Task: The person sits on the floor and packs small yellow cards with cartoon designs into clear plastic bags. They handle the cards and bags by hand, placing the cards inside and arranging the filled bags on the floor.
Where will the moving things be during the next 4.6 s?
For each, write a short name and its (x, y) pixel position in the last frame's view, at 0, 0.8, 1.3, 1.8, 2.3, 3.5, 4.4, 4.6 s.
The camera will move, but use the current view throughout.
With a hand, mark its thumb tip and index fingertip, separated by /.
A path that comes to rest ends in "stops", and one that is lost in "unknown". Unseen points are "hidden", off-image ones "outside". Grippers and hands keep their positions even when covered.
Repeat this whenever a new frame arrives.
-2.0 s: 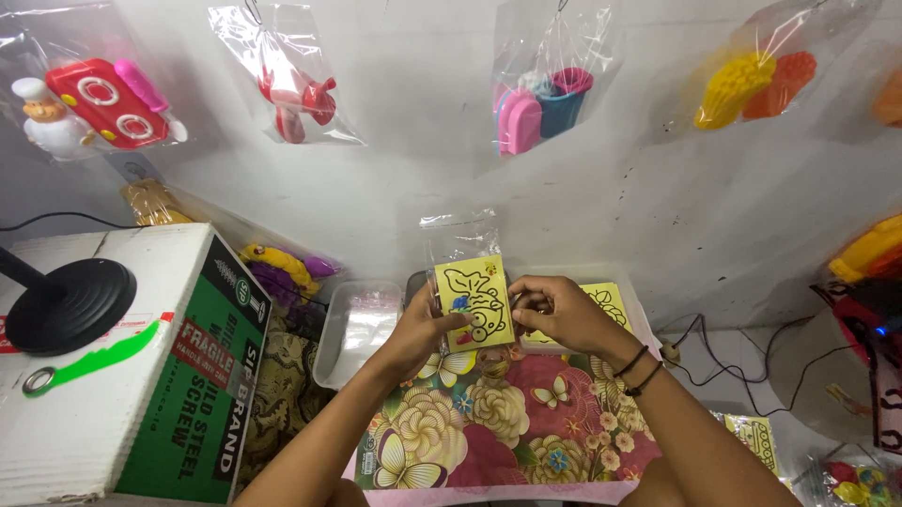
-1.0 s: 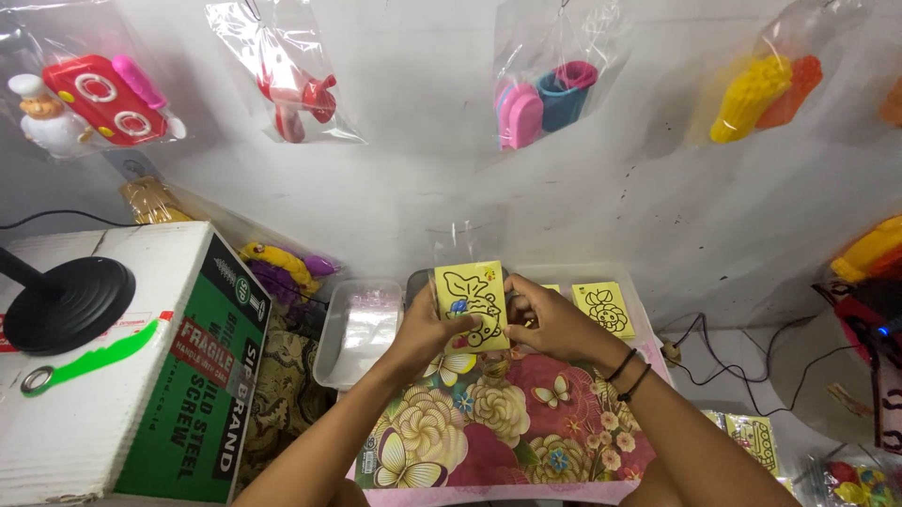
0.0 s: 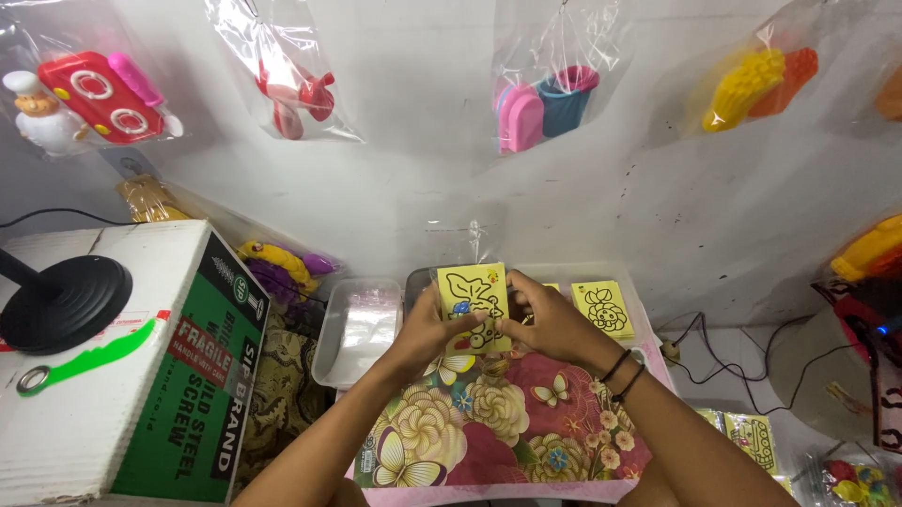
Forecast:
yellow cartoon card in clear plastic bag: (474, 306) (486, 313) (487, 319) (482, 326) (483, 327) (483, 299) (473, 296) (471, 298)
right hand: (496, 331)/(497, 301) (515, 312)/(514, 278) (512, 301)/(528, 229) (505, 313)/(509, 227) (501, 321)/(501, 243) (525, 301)/(516, 308) (501, 322)/(504, 305) (499, 323)/(502, 304)

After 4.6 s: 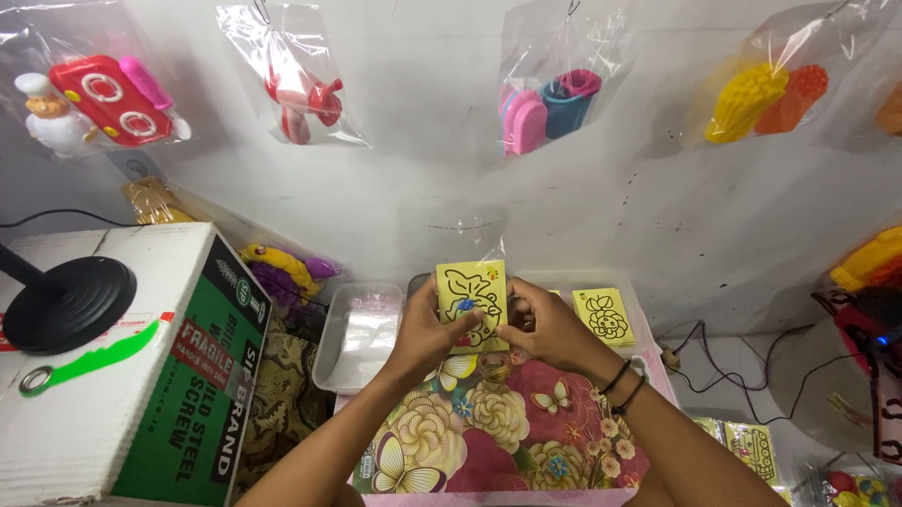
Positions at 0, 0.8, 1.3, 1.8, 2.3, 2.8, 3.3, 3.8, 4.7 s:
yellow cartoon card in clear plastic bag: (472, 303) (471, 302) (487, 314) (498, 321) (498, 327) (499, 316) (498, 315) (498, 314) (493, 338)
left hand: (482, 318)/(467, 291) (483, 321)/(466, 292) (495, 331)/(485, 299) (467, 299)/(470, 289) (460, 292)/(461, 291) (457, 294)/(434, 254) (460, 294)/(462, 275) (458, 292)/(462, 284) (458, 297)/(459, 303)
right hand: (500, 328)/(503, 309) (492, 330)/(496, 307) (520, 296)/(522, 296) (531, 301)/(531, 304) (520, 300)/(530, 244) (530, 297)/(525, 236) (529, 296)/(514, 257) (530, 297)/(515, 277) (533, 301)/(522, 311)

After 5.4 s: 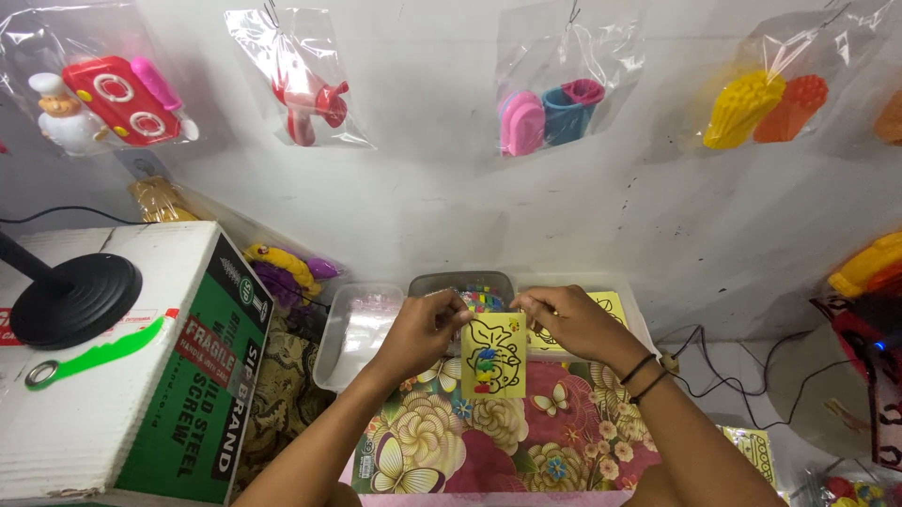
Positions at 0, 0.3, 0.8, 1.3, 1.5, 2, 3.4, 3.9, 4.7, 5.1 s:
yellow cartoon card in clear plastic bag: (493, 355) (496, 357) (501, 366) (499, 377) (495, 378) (492, 376) (504, 359) (506, 360) (509, 362) (505, 346)
left hand: (465, 317)/(465, 323) (472, 320)/(470, 325) (483, 322)/(477, 324) (479, 337)/(478, 342) (475, 337)/(470, 345) (472, 336)/(464, 347) (471, 351)/(462, 350) (472, 351)/(467, 361) (481, 348)/(479, 357) (470, 338)/(466, 347)
right hand: (529, 296)/(519, 317) (510, 319)/(503, 321) (512, 324)/(522, 343) (515, 336)/(528, 355) (515, 338)/(527, 356) (519, 351)/(510, 347) (535, 330)/(515, 317) (533, 331)/(519, 318) (522, 330)/(500, 312) (532, 314)/(509, 297)

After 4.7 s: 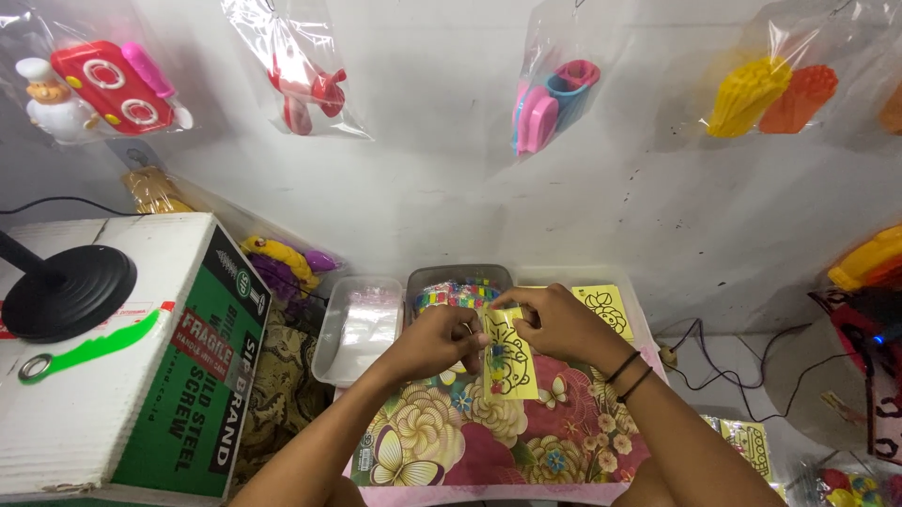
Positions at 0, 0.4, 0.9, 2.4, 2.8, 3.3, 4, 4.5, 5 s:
yellow cartoon card in clear plastic bag: (509, 355) (505, 339) (500, 328) (493, 299) (489, 298) (486, 302) (487, 301) (480, 308) (480, 311)
left hand: (481, 342)/(479, 350) (470, 331)/(466, 340) (469, 318)/(467, 327) (460, 302)/(457, 311) (456, 292)/(453, 308) (451, 292)/(452, 303) (450, 276)/(436, 254) (480, 324)/(452, 249) (490, 319)/(448, 248)
right hand: (523, 323)/(501, 305) (532, 307)/(509, 290) (526, 306)/(530, 321) (523, 300)/(528, 312) (519, 299)/(522, 315) (519, 304)/(507, 297) (519, 297)/(518, 308) (513, 305)/(513, 316) (512, 306)/(510, 318)

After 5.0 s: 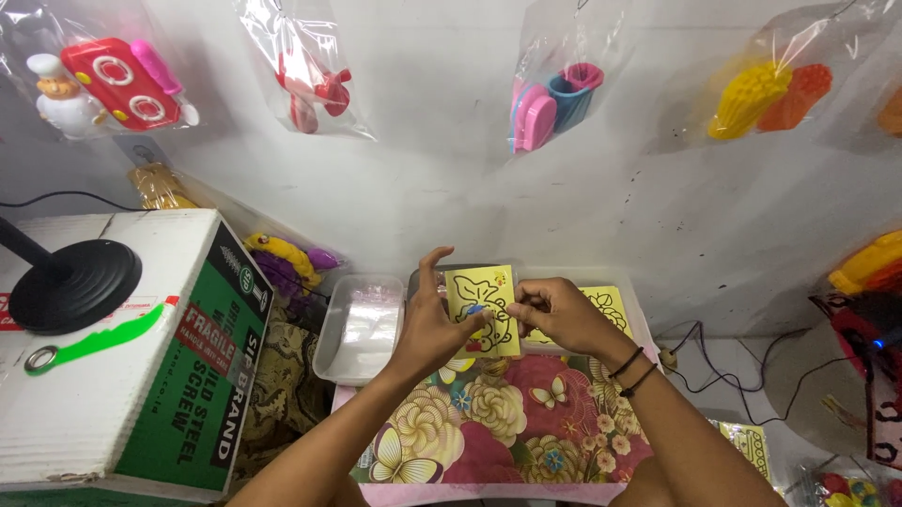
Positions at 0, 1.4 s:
yellow cartoon card in clear plastic bag: (482, 311) (614, 281)
left hand: (492, 319)/(451, 248) (459, 418)/(457, 404)
right hand: (514, 307)/(511, 318) (644, 270)/(659, 284)

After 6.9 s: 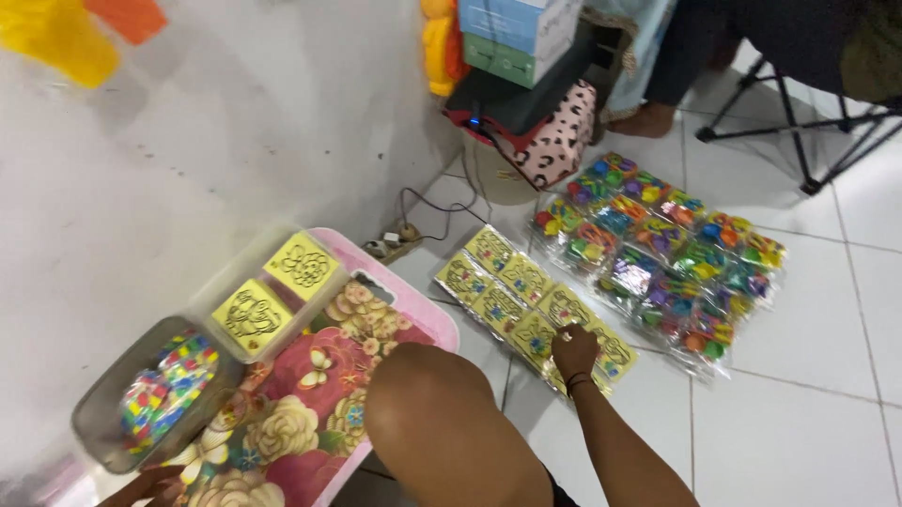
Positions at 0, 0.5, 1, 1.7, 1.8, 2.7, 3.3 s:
left hand: (114, 504)/(135, 490) (199, 447)/(200, 437) (243, 410)/(241, 398) (220, 461)/(198, 431) (217, 466)/(193, 430) (183, 482)/(195, 470) outside
right hand: (558, 335)/(559, 333) (351, 332)/(336, 316) (323, 431)/(331, 403) (305, 481)/(330, 443) (300, 484)/(326, 445) (229, 503)/(265, 463) (216, 502)/(253, 458)

